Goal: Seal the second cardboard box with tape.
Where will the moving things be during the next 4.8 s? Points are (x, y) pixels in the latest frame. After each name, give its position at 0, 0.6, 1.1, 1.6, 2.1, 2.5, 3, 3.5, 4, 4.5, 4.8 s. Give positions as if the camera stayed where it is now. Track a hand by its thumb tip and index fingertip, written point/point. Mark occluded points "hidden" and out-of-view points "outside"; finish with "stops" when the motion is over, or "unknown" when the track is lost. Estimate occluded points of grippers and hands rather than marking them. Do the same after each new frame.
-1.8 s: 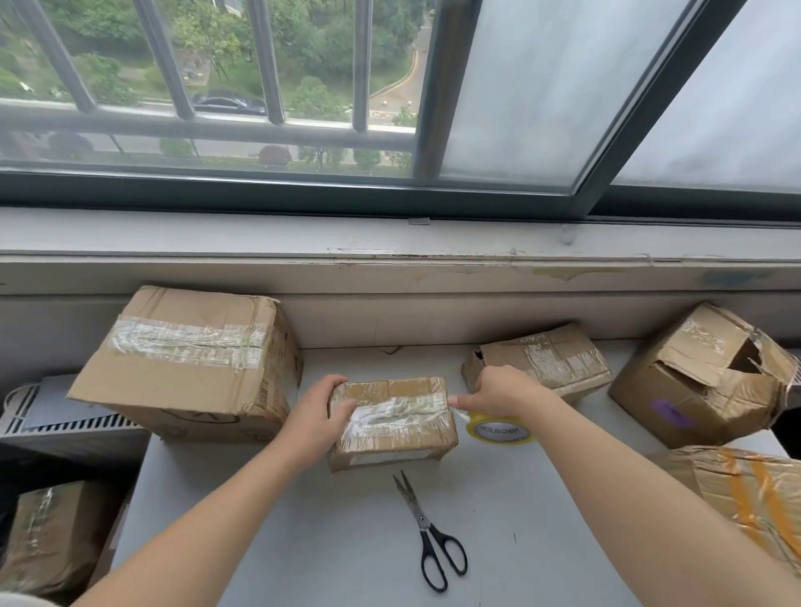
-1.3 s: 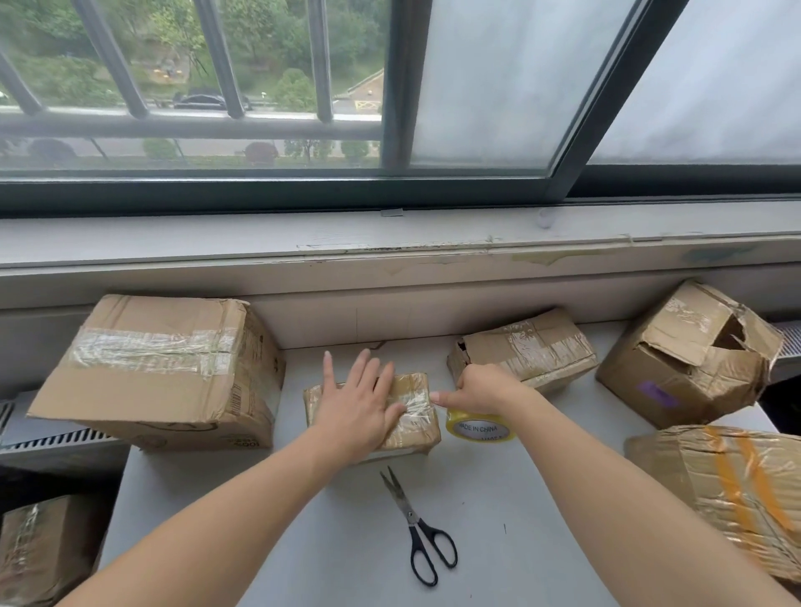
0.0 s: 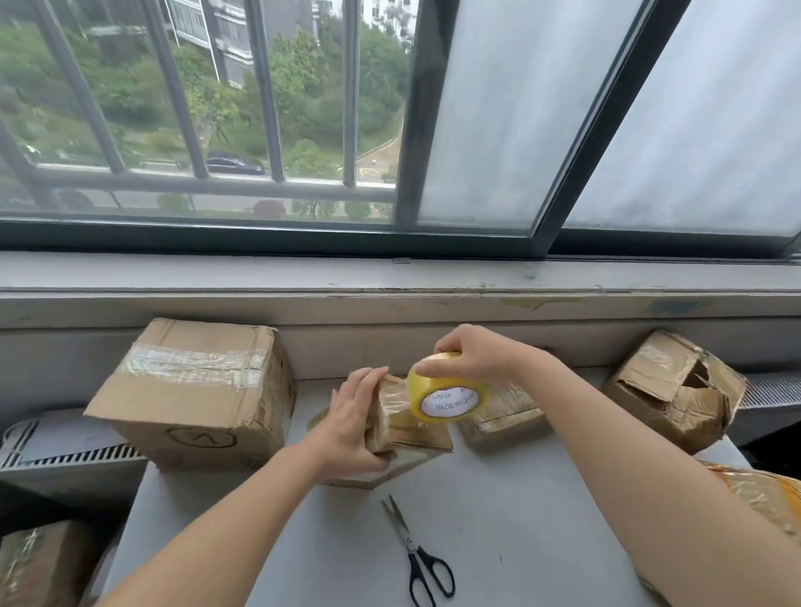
small cardboard box with white label: (386, 434) (373, 436) (372, 456) (393, 436) (381, 385) (415, 430) (420, 444) (418, 441) (424, 434) (419, 445) (417, 444)
yellow roll of packing tape: (447, 389) (420, 391) (395, 387) (419, 393) (422, 369) (450, 371) (437, 392) (430, 366) (430, 349) (431, 358) (433, 359)
left hand: (392, 457)/(387, 367) (373, 486)/(326, 389) (373, 426)/(376, 397) (362, 472)/(371, 441) (407, 429)/(388, 359) (391, 394)/(426, 390) (424, 440)/(434, 404) (420, 426)/(425, 422) (434, 452)/(430, 424) (416, 463)/(417, 443) (422, 432)/(407, 432)
right hand: (414, 366)/(456, 373) (378, 392)/(421, 377) (371, 400)/(409, 374) (380, 390)/(411, 367) (392, 375)/(414, 352) (421, 374)/(442, 354) (413, 403)/(420, 380) (414, 372)/(444, 323) (412, 367)/(423, 313) (414, 366)/(427, 317) (416, 359)/(432, 316)

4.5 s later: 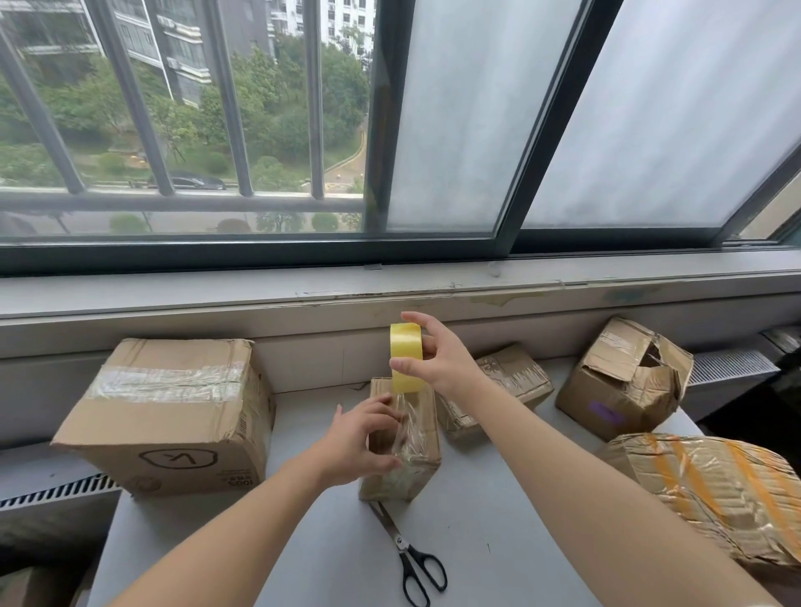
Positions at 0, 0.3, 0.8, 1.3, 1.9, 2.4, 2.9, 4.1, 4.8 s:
yellow roll of packing tape: (407, 357) (409, 357) (410, 358) (414, 365) (416, 365) (415, 363) (410, 360) (406, 359) (391, 353)
black-handled scissors: (407, 549) (407, 549) (407, 549) (407, 549) (405, 554) (445, 558) (525, 438) (446, 444) (485, 420)
left hand: (400, 460)/(399, 440) (404, 429)/(389, 430) (417, 381)/(415, 373) (419, 389)/(425, 383) (420, 390)/(425, 384) (421, 385)/(424, 382) (416, 378)/(420, 372) (407, 372)/(416, 373) (393, 358)/(405, 358)
right hand: (391, 365)/(401, 317) (393, 358)/(405, 317) (396, 360)/(410, 322) (445, 472)/(446, 473) (420, 562)/(427, 560) (468, 577)/(481, 581) (509, 458)/(535, 448) (451, 460)/(470, 450) (491, 445)/(513, 429)

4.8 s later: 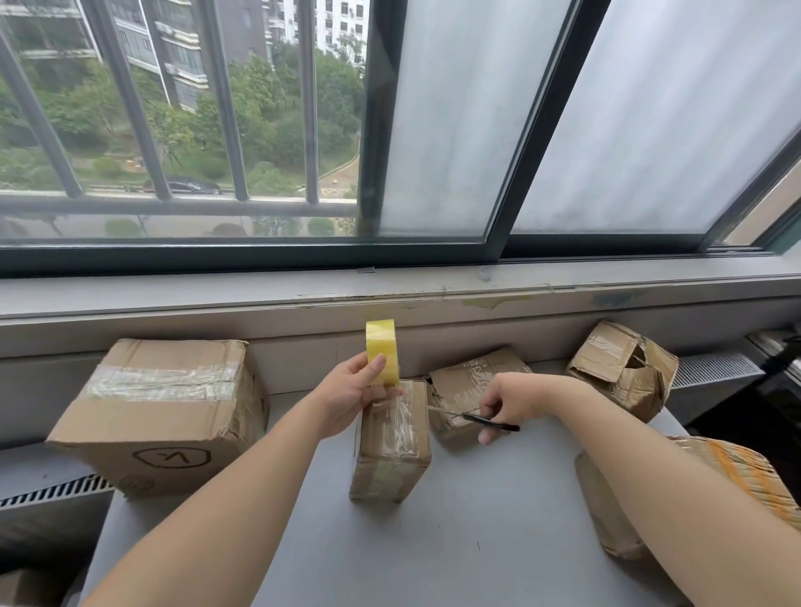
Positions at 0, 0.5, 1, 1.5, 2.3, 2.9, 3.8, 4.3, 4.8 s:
yellow roll of packing tape: (382, 353) (366, 357) (364, 366) (344, 363) (367, 362) (379, 351) (394, 352) stops
black-handled scissors: (473, 418) (473, 517) (435, 519) (428, 526) stops
left hand: (384, 358)/(396, 358) (373, 362)/(380, 367) (370, 372)/(378, 378) (351, 366)/(359, 367) (372, 366)/(381, 369) (384, 358)/(395, 359) (397, 360)/(411, 362) (404, 364)/(414, 366) (401, 366)/(412, 367)
right hand: (479, 442)/(500, 427) (470, 541)/(496, 531) (452, 522)/(461, 532) (396, 443)/(403, 449) (398, 471)/(397, 452) (409, 459)/(404, 457) (406, 462)/(397, 458) (411, 464)/(408, 464) (386, 455)/(399, 451)

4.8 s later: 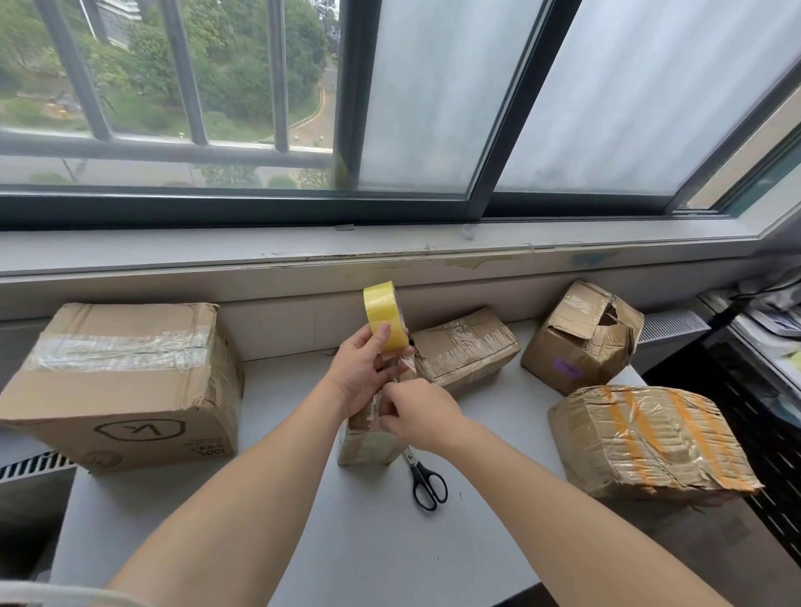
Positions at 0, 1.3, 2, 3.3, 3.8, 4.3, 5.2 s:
small cardboard box with white label: (373, 417) (373, 417) (372, 402) (330, 398) (334, 398) (330, 395) (311, 393)
yellow roll of packing tape: (386, 317) (356, 315) (310, 318) (258, 315) (250, 313) (261, 321) (215, 336)
left hand: (389, 327)/(399, 328) (359, 317)/(374, 320) (312, 323)/(328, 320) (264, 318)/(279, 320) (257, 317)/(274, 321) (268, 324)/(285, 328) (220, 341)/(241, 339)
right hand: (375, 417)/(388, 412) (379, 421)/(400, 413) (349, 436)/(351, 369) (296, 403)/(311, 358) (289, 427)/(294, 374) (317, 453)/(304, 415) (339, 414)/(329, 383)

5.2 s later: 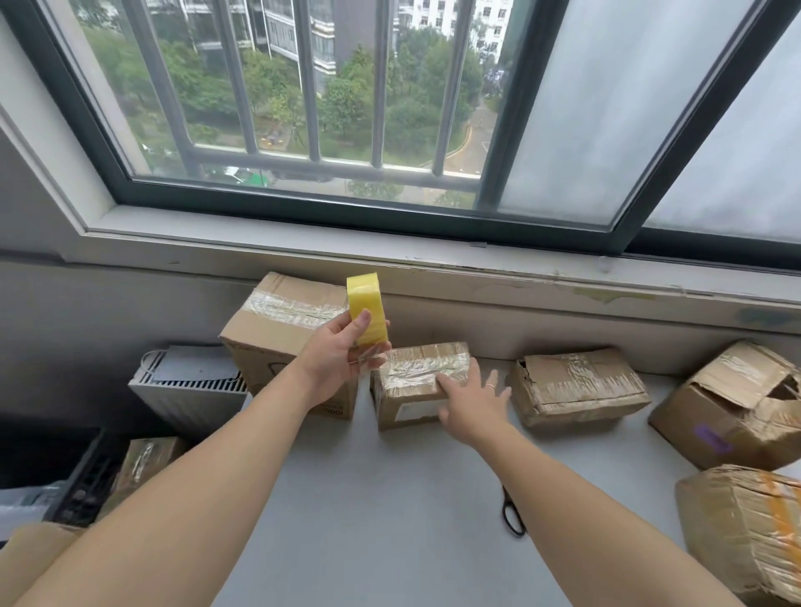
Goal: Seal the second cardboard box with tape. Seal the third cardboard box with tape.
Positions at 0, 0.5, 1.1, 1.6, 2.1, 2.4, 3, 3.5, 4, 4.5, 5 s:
yellow roll of packing tape: (367, 309) (331, 307) (346, 305) (500, 322) (600, 383) (604, 386) (599, 363) (594, 357) (596, 386) (597, 432) (539, 420)
left hand: (371, 313)/(383, 317) (334, 310)/(349, 312) (350, 311)/(362, 310) (494, 365)/(510, 337) (565, 407)/(604, 385) (562, 401)/(575, 377) (556, 383)/(556, 368) (554, 374)/(549, 363) (543, 353)/(541, 355) (554, 359)/(555, 363) (539, 367)/(546, 372)
right hand: (444, 407)/(439, 379) (437, 409)/(438, 379) (424, 393)/(425, 363) (544, 317)/(546, 297) (606, 393)/(607, 364) (623, 398)/(625, 369) (617, 367)/(611, 337) (609, 359)/(604, 330) (603, 404)/(614, 385) (565, 404)/(601, 424) (543, 406)/(549, 417)

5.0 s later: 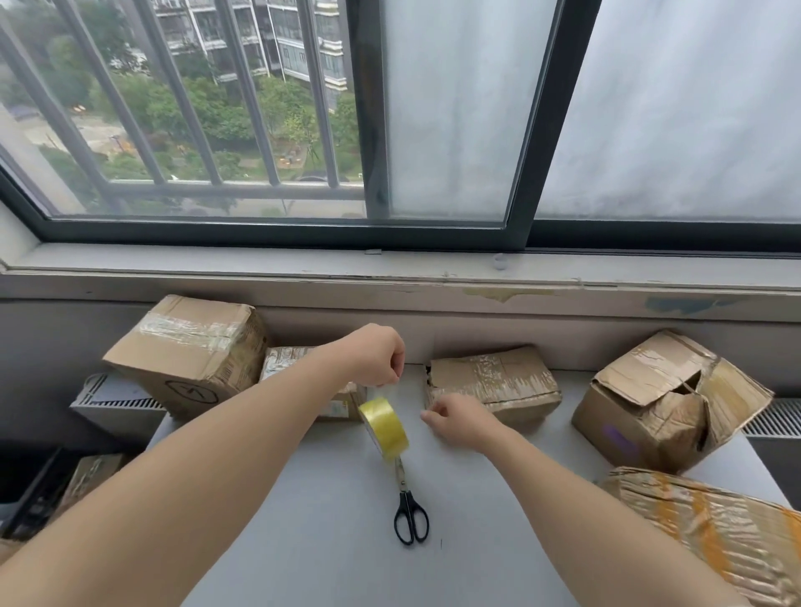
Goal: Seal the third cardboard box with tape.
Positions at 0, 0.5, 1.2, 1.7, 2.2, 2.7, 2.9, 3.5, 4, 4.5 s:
yellow roll of packing tape: (383, 428) (391, 404) (373, 412) (351, 434) (358, 433) (401, 469) (423, 482) (448, 492) (471, 497) (505, 518)
flat wrinkled cardboard box: (493, 387) (491, 385) (487, 411) (475, 416) (475, 418) (478, 427) (472, 437) (472, 437) (472, 437) (494, 430)
left hand: (388, 373)/(393, 378) (377, 356)/(383, 361) (386, 372)/(388, 377) (365, 384)/(367, 391) (371, 395)/(374, 402) (422, 419)/(422, 426) (442, 427)/(451, 436) (475, 425)/(483, 440) (517, 406)/(522, 414) (461, 457)/(537, 445)
right hand: (421, 411)/(433, 422) (434, 378)/(466, 342) (446, 452)/(448, 425) (444, 472)/(465, 406) (455, 471)/(452, 427) (485, 479)/(503, 434) (498, 441)/(487, 426) (476, 449)/(473, 444) (504, 449)/(502, 453) (545, 468)/(543, 471)

